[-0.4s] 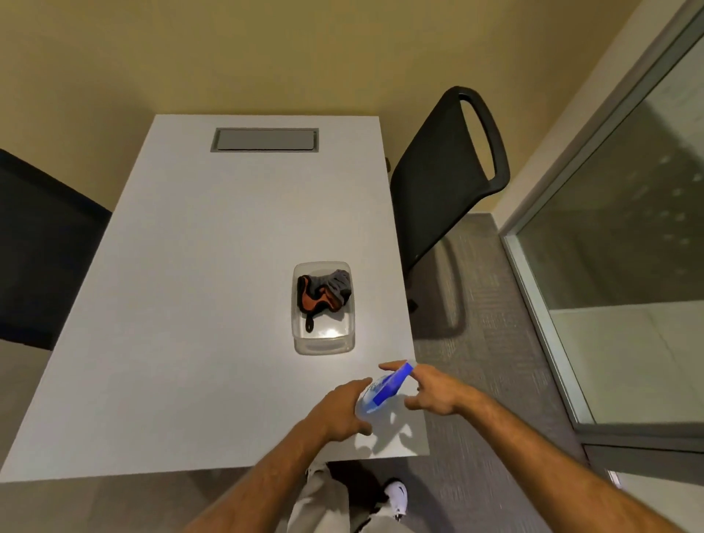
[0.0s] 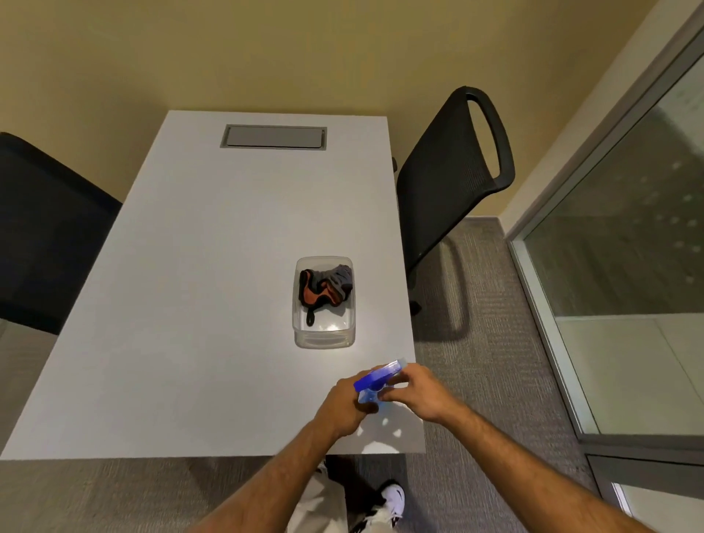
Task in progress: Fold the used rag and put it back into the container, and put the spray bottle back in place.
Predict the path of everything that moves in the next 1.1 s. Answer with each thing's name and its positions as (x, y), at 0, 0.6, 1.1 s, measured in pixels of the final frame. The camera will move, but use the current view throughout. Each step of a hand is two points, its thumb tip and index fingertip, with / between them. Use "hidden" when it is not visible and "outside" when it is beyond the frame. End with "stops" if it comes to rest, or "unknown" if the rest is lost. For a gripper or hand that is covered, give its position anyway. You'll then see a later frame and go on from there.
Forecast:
clear spray bottle with blue trigger head: (373, 389) (331, 296) (329, 297)
left hand: (379, 404)/(377, 378) (330, 309)/(337, 289) (326, 312)/(331, 297)
right hand: (379, 395)/(378, 380) (338, 298)/(331, 289) (330, 295)/(331, 286)

